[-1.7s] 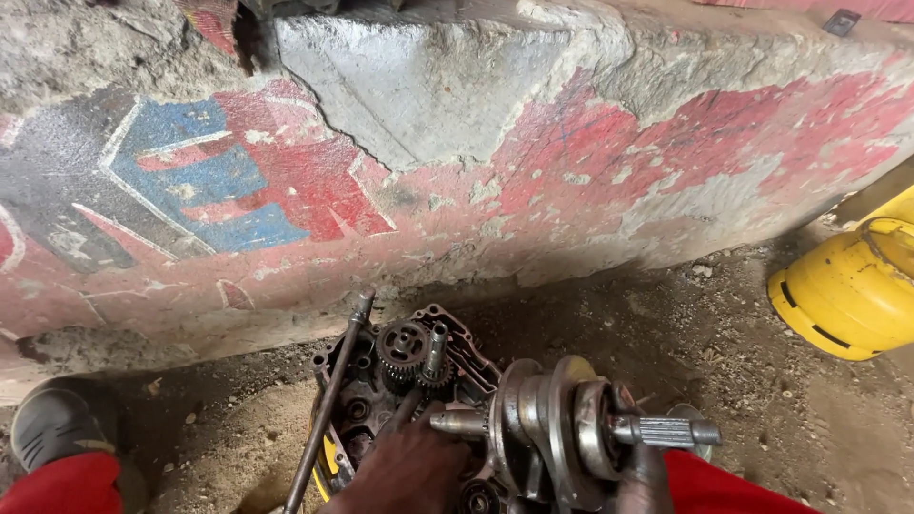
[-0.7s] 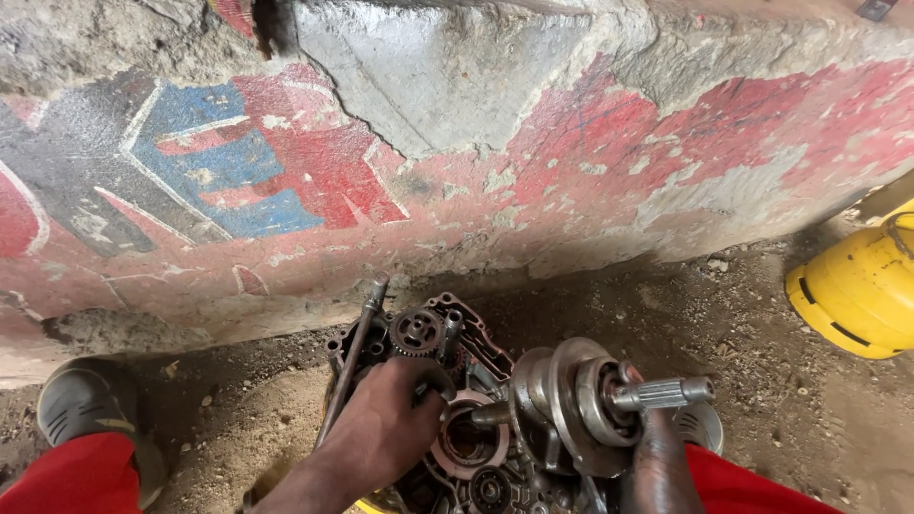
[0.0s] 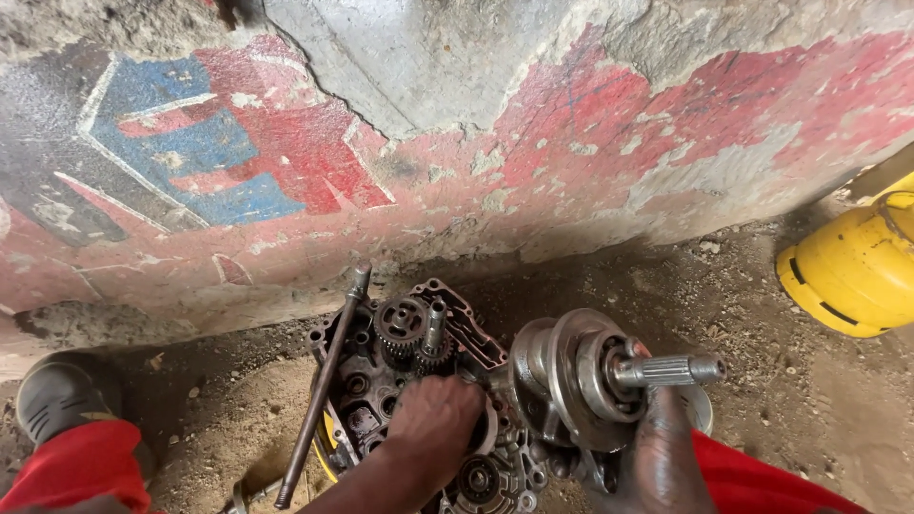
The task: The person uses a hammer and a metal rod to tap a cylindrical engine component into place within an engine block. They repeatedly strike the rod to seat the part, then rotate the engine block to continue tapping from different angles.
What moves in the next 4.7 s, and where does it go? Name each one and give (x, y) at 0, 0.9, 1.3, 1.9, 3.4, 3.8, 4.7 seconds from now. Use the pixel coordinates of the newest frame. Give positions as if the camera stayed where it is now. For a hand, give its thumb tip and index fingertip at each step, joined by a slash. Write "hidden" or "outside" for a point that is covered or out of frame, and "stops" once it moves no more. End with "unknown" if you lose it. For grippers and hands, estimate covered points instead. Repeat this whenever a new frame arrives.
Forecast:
steel crankshaft with bearing: (586, 380) (586, 377) (581, 380) (565, 389) (477, 404) (464, 411) (466, 411)
left hand: (446, 427)/(463, 421) (465, 406)/(484, 414) (461, 433)/(477, 391) (440, 380)/(439, 346) (485, 385)/(488, 396) (460, 381)/(410, 368) (464, 377)/(471, 403)
right hand: (659, 357)/(585, 339) (650, 345)/(584, 341) (643, 348)/(569, 340) (622, 360)/(539, 351) (512, 366)/(464, 395) (510, 379)/(461, 402) (491, 378)/(465, 414)

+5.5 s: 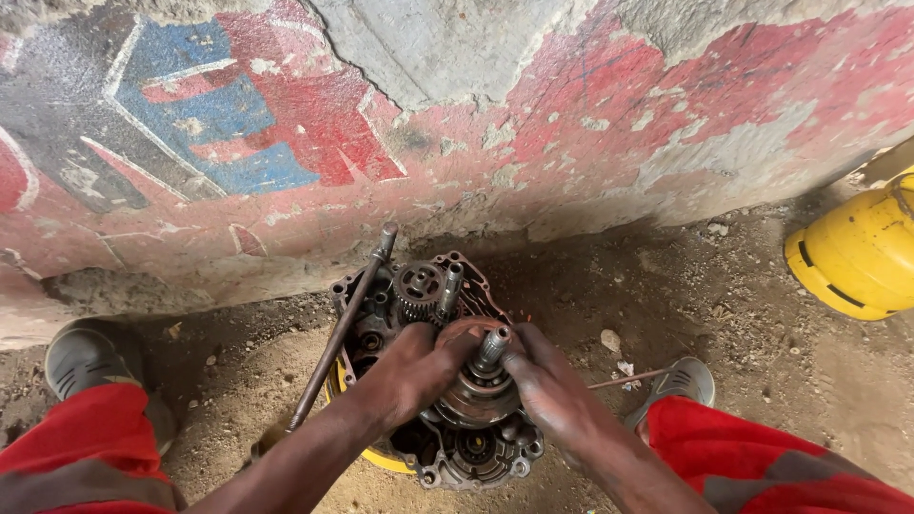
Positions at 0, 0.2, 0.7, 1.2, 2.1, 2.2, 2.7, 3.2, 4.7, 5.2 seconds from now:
steel crankshaft with bearing: (478, 376) (477, 378) (470, 379) (467, 384) (472, 386) (476, 385) (482, 386) (473, 379) (507, 377) (501, 373)
left hand: (480, 332)/(449, 375) (483, 323)/(473, 382) (477, 320)/(460, 364) (479, 324)/(462, 364) (474, 322)/(458, 376) (473, 322)/(460, 376) (473, 329)/(454, 377) (475, 347)/(455, 361) (545, 370)/(515, 335) (534, 324)/(509, 327)
right hand: (501, 351)/(488, 334) (497, 345)/(482, 334) (494, 338)/(479, 338) (488, 340)/(477, 340) (492, 343)/(498, 305) (491, 348)/(495, 308) (483, 343)/(492, 316) (505, 365)/(500, 358) (549, 403)/(540, 398) (580, 363)/(596, 385)

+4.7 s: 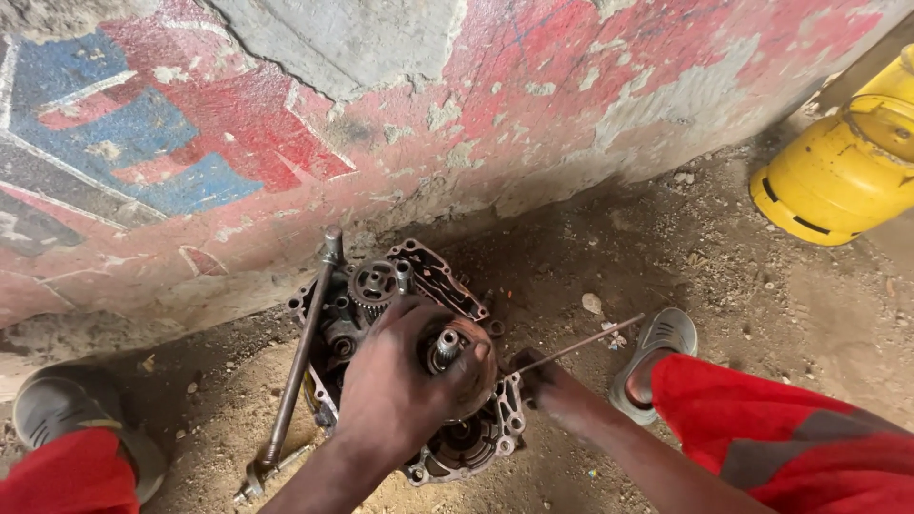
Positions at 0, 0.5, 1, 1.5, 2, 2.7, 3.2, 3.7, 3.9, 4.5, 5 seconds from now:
steel crankshaft with bearing: (450, 368) (446, 364) (441, 371) (441, 360) (438, 368) (439, 363) (457, 344) (470, 347) (466, 348) (460, 353) (459, 356)
dark timing chain loop: hidden (552, 383) (563, 362) (557, 359) (550, 348) (551, 323) (541, 275) (547, 280) (556, 293) (544, 372) (543, 374)
left hand: (484, 356)/(455, 324) (470, 311)/(453, 316) (478, 338)/(476, 327) (461, 325)/(452, 321) (476, 354)/(467, 333) (473, 370)/(465, 334) (482, 385)/(430, 299) (483, 424)/(451, 311) (476, 423)/(457, 306) (441, 400)/(443, 306) (427, 386)/(421, 335)
right hand: (516, 381)/(508, 377) (540, 338)/(558, 357) (570, 339)/(576, 345) (581, 347)/(579, 344) (585, 328)/(583, 337) (577, 251)/(558, 281) (562, 238)/(562, 219) (555, 233)/(549, 217) (564, 259)/(552, 252) (498, 318)/(500, 320) (495, 324)/(497, 333)

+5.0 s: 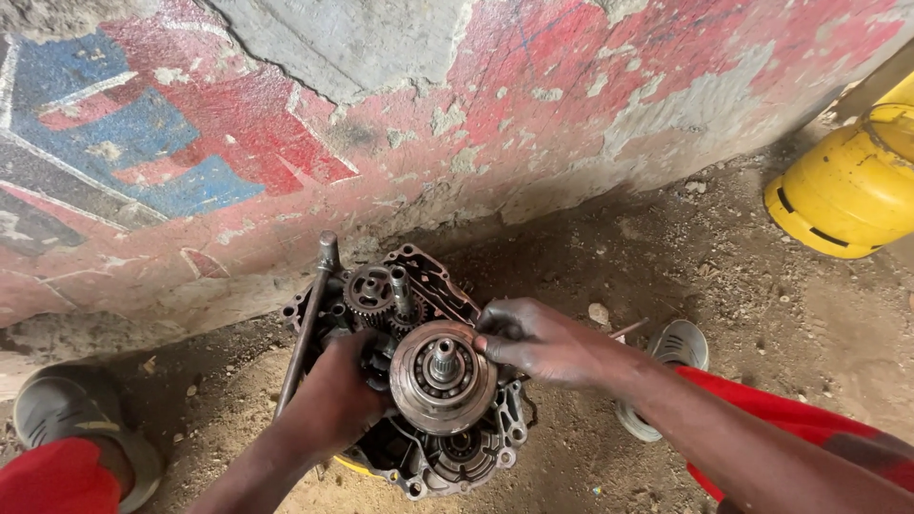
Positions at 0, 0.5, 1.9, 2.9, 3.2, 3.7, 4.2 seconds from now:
steel crankshaft with bearing: (443, 376) (445, 374) (451, 375) (450, 367) (453, 358) stops
dark timing chain loop: (527, 397) (527, 389) (567, 365) (567, 391) (557, 391) (564, 398) (580, 379)
left hand: (408, 406)/(404, 353) (408, 431)/(432, 359) (478, 357)/(427, 350) (481, 429)/(427, 354) (492, 404)/(418, 356) (479, 412)/(425, 352) (482, 412)/(424, 347)
right hand: (479, 344)/(482, 353) (546, 375)/(488, 323) (549, 325)/(537, 321) (519, 337)/(500, 334) (518, 337)/(500, 333) (534, 351)/(505, 323) (558, 316)/(540, 311)

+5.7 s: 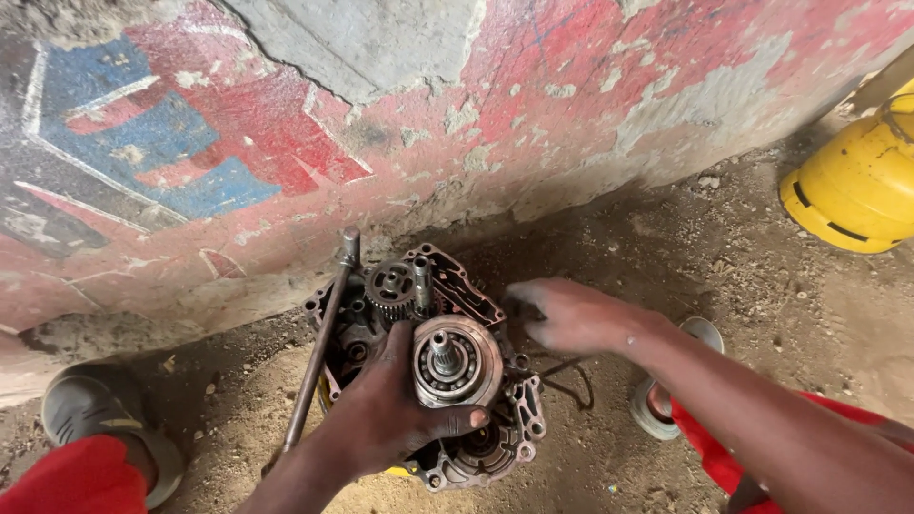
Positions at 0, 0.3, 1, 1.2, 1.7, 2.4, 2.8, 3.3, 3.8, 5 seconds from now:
metal-handled hammer: (323, 337) (323, 337) (293, 301) (310, 237) (592, 306) (544, 333) (564, 337) (576, 338) (577, 339) (576, 349)
dark timing chain loop: (574, 378) (575, 423) stops
left hand: (481, 422)/(435, 347) (389, 356)/(395, 310) (321, 311)/(319, 352) (348, 293)/(355, 326) (406, 351)/(396, 349) (500, 416)/(434, 313) (483, 433)/(439, 310) (492, 422)/(431, 309) (493, 410)/(427, 301) (492, 418)/(449, 329)
right hand: (532, 335)/(508, 291) (534, 344)/(507, 300) (504, 310)/(491, 286) (485, 286)/(465, 265) (552, 240)/(519, 247) (512, 326)/(493, 328) (512, 332)/(498, 331) (521, 334)/(498, 327) (524, 329)/(493, 287) (523, 341)/(493, 311)

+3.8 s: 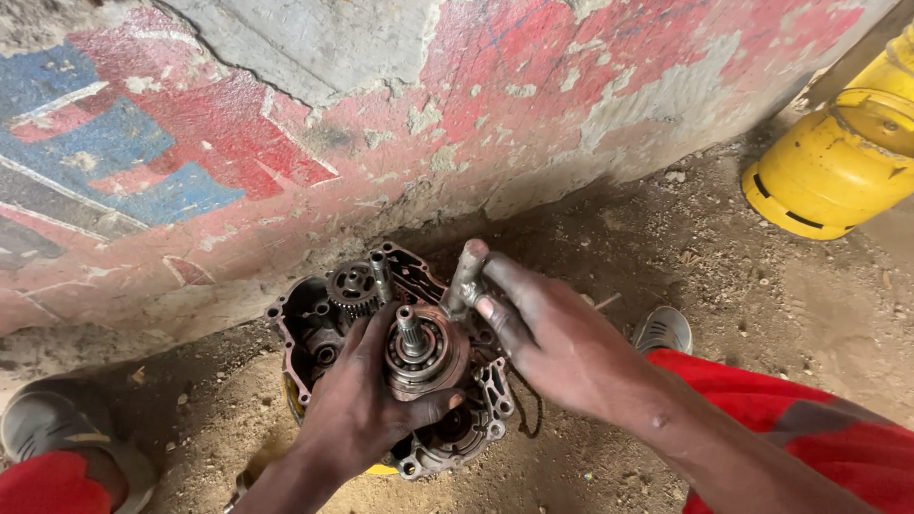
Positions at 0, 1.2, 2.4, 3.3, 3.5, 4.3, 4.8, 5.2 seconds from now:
steel crankshaft with bearing: (423, 351) (426, 357) (413, 357) (408, 354) (411, 357) (407, 355) (407, 353) (403, 348)
metal-handled hammer: (526, 321) (529, 334) (538, 398) (514, 403) (528, 404) (538, 393) (526, 372) (533, 363)
left hand: (464, 402)/(398, 298) (464, 410)/(420, 324) (412, 414)/(418, 323) (404, 408)/(405, 313) (408, 413)/(404, 313) (409, 412)/(406, 313) (410, 416)/(408, 315) (405, 409)/(398, 309)
right hand: (490, 320)/(459, 280) (490, 332)/(461, 304) (480, 405)/(440, 373) (457, 415)/(419, 397) (458, 415)/(417, 409) (473, 404)/(442, 384) (473, 388)/(432, 372) (473, 382)/(432, 374)

